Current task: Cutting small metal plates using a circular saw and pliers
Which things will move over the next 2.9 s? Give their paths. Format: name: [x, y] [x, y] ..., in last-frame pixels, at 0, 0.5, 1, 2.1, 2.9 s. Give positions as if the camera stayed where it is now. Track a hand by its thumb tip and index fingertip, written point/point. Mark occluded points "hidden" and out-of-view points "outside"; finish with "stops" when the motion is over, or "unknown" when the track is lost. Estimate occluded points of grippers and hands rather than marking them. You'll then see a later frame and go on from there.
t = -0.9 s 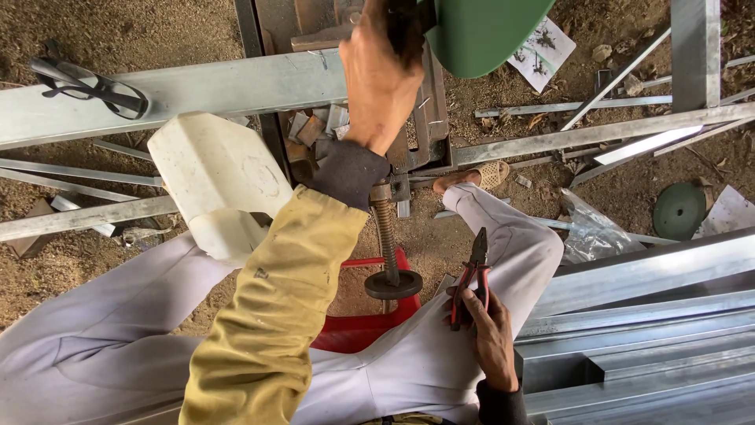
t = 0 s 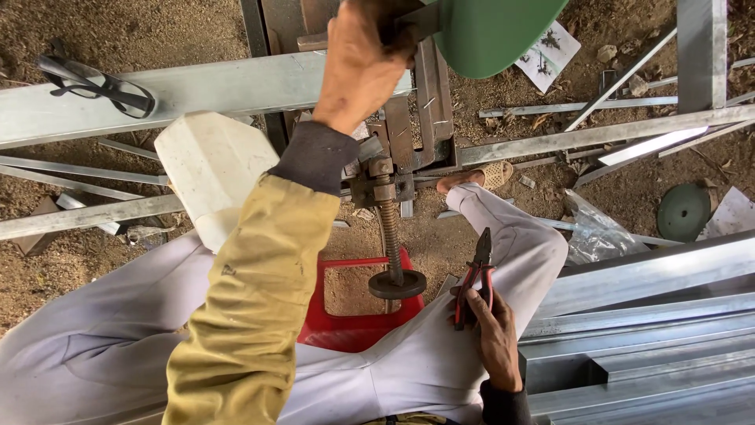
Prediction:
small metal plate: [419, 21] [425, 22] [430, 23] [417, 55] [392, 123]
left hand: [399, 36]/[424, 13] [423, 29]/outside [423, 23]/[438, 12] [415, 58]/[424, 47] [389, 136]/[384, 129]

